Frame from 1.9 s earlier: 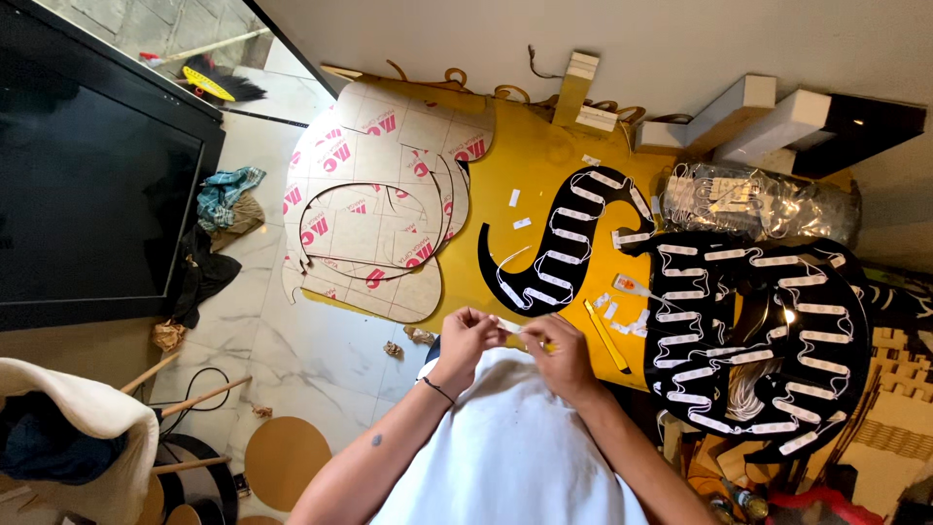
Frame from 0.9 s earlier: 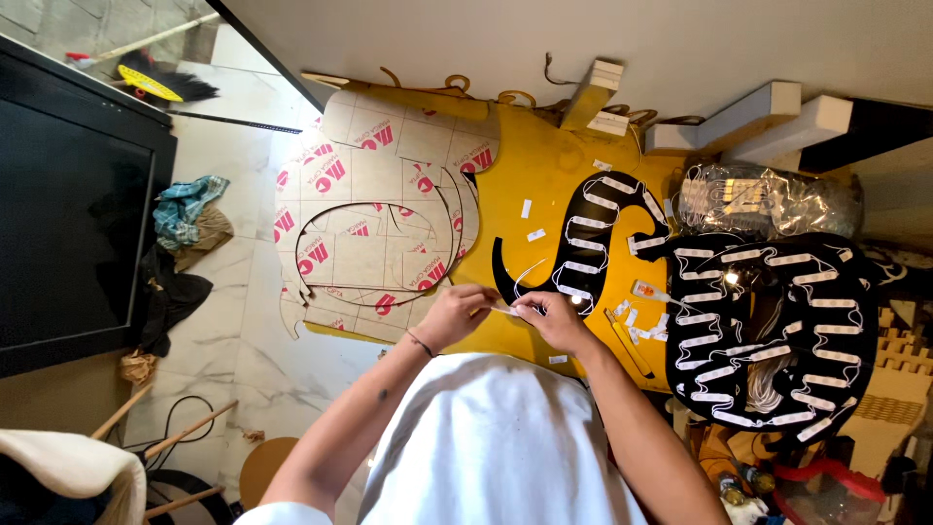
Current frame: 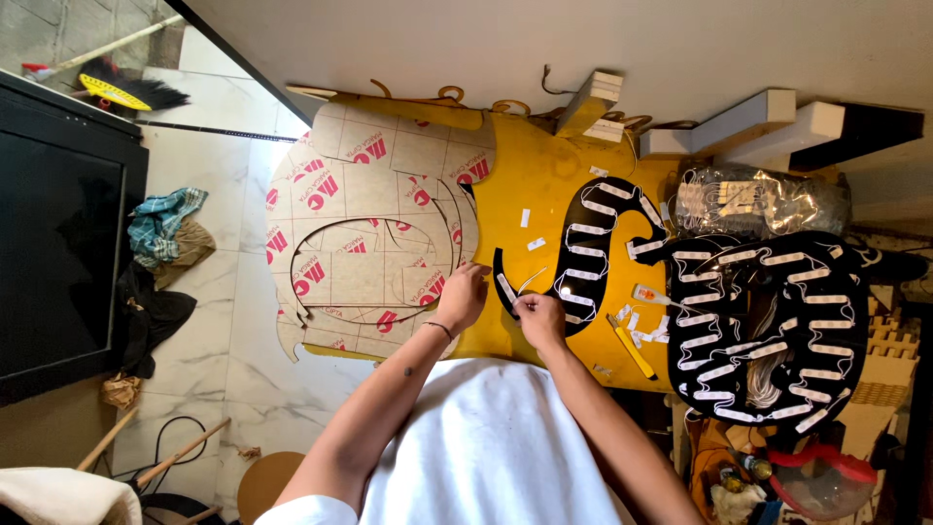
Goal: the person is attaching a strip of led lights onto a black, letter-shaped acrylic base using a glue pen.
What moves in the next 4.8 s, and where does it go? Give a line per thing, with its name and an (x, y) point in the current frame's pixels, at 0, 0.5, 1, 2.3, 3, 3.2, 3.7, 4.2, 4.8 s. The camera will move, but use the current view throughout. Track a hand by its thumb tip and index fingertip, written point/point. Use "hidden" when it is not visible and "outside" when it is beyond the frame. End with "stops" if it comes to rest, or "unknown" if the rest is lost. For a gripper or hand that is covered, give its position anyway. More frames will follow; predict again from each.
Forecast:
left hand: (484, 282)/(490, 271) (491, 310)/(502, 286) (493, 311)/(501, 285) (496, 319)/(497, 285) stops

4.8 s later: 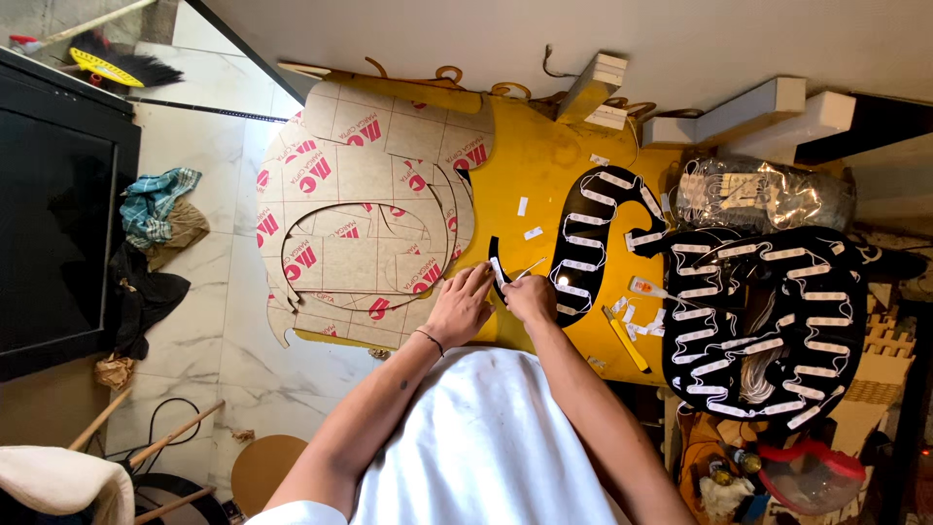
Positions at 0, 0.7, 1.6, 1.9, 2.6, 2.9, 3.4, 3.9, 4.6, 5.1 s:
small glue bottle with nozzle: (644, 287) (644, 287) (644, 287) (644, 287) (644, 287) (644, 287) (647, 280) (648, 328) (564, 278) (555, 279)
left hand: (493, 310)/(494, 276) (491, 308)/(500, 276) (491, 310)/(503, 281) (505, 295)/(502, 293) (510, 299)/(510, 296) (508, 341)/(517, 314) (512, 306)/(511, 286) (500, 297)/(501, 297) (492, 325)/(500, 286) (484, 329)/(496, 290)
right hand: (506, 289)/(504, 292) (505, 289)/(505, 292) (561, 326)/(559, 321) (565, 329)/(563, 320) (593, 316)/(593, 302) (643, 315)/(651, 311) (662, 282)/(651, 296) (636, 332)/(647, 336) (559, 283)/(561, 273) (552, 274)/(551, 276)

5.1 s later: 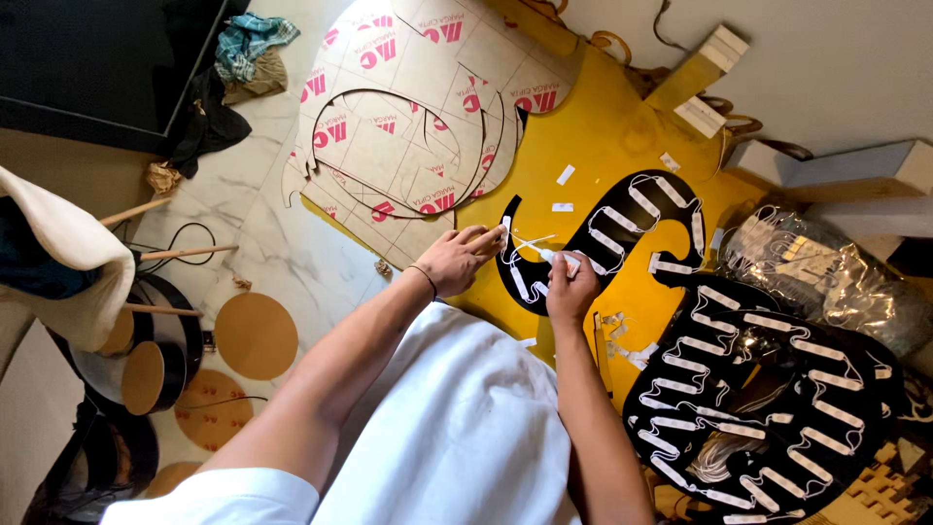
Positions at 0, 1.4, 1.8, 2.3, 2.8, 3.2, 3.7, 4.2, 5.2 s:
small glue bottle with nozzle: (561, 261) (560, 261) (567, 266) (561, 260) (568, 270) (588, 293) (585, 294) (589, 299) (616, 301)
left hand: (471, 276)/(500, 245) (473, 275)/(500, 247) (473, 270)/(500, 246) (474, 268)/(499, 247) (475, 268)/(500, 246) (494, 307)/(518, 281) (498, 324)/(518, 292) (502, 325)/(518, 292) (523, 327)/(543, 295)
right hand: (560, 253)/(558, 255) (559, 254)/(557, 254) (569, 262)/(566, 260) (559, 255)/(557, 254) (567, 264)/(564, 264) (582, 285)/(578, 287) (579, 287)/(575, 288) (582, 294)/(579, 294) (612, 294)/(607, 299)

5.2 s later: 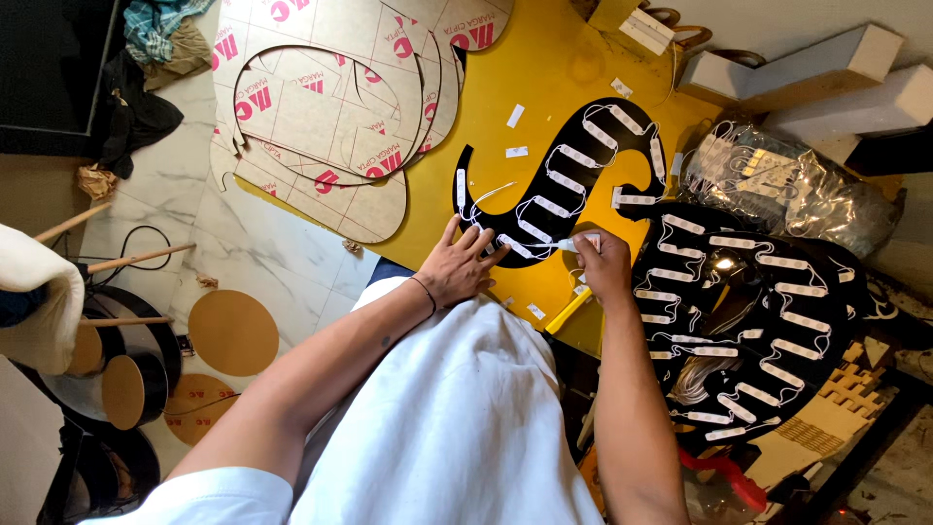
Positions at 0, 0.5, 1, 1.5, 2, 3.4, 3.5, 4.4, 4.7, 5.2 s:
small glue bottle with nozzle: (582, 244) (596, 242) (598, 226) (616, 226) (593, 241) (600, 231) (601, 230) (609, 209) (613, 214) (626, 191)
left hand: (492, 283)/(508, 247) (493, 281)/(507, 248) (514, 281)/(528, 243) (519, 280)/(531, 242) (477, 261)/(483, 230) (447, 265)/(458, 226) stops
right hand: (576, 237)/(572, 242) (596, 235)/(591, 238) (594, 219)/(590, 223) (614, 219)/(610, 222) (592, 238)/(587, 236) (598, 223)/(599, 220) (598, 225)/(598, 222) (605, 200)/(606, 199) (612, 206)/(613, 204) (625, 183)/(625, 181)

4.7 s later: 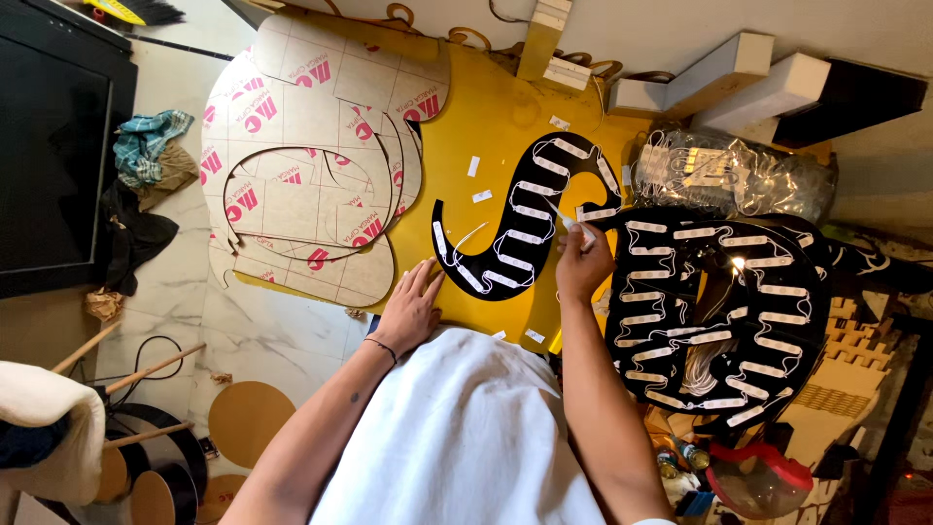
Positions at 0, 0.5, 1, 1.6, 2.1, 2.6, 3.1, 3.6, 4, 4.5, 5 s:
black S-shaped acrylic letter with LEDs: (529, 217) (529, 217) (529, 217) (509, 240) (497, 249) stops
small glue bottle with nozzle: (579, 232) (585, 210) (592, 214) (574, 227) (551, 220) (555, 219) (578, 239) (580, 236) (593, 272) (586, 280) (581, 288)
left hand: (439, 314)/(445, 274) (438, 315)/(444, 273) (439, 303)/(440, 260) (427, 326)/(434, 289) (411, 316)/(418, 298) (366, 298)/(363, 260) (371, 274)/(355, 231) stops
right hand: (576, 225)/(576, 224) (582, 203)/(582, 201) (591, 210)/(588, 209) (581, 224)/(578, 221) (548, 215)/(547, 211) (551, 213)/(549, 212) (578, 235)/(578, 232) (581, 236)/(580, 232) (595, 269)/(596, 264) (584, 276)/(585, 273) (579, 284)/(582, 279)

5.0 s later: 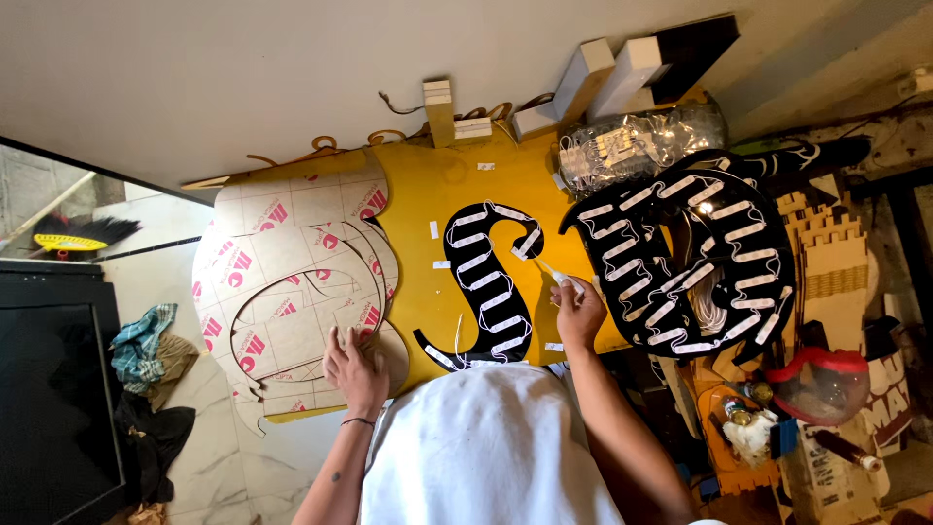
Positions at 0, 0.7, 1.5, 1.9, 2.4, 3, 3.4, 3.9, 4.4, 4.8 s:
black S-shaped acrylic letter with LEDs: (487, 284) (495, 292) (489, 287) (487, 286) (480, 261) (478, 251) (478, 243) stops
small glue bottle with nozzle: (567, 284) (634, 345) (613, 299) (556, 307) (525, 308) (529, 319) stops
left hand: (381, 356)/(351, 328) (510, 252)/(516, 251) (548, 341)/(548, 337) (450, 379)/(434, 347) (427, 336)/(411, 306) (459, 363)/(466, 326) (470, 359)/(470, 318) stops
right hand: (564, 282)/(564, 277) (635, 348)/(633, 337) (619, 307)/(614, 296) (557, 311)/(554, 300) (520, 313)/(519, 303) (526, 323)/(525, 315) (529, 330)/(528, 320) stops

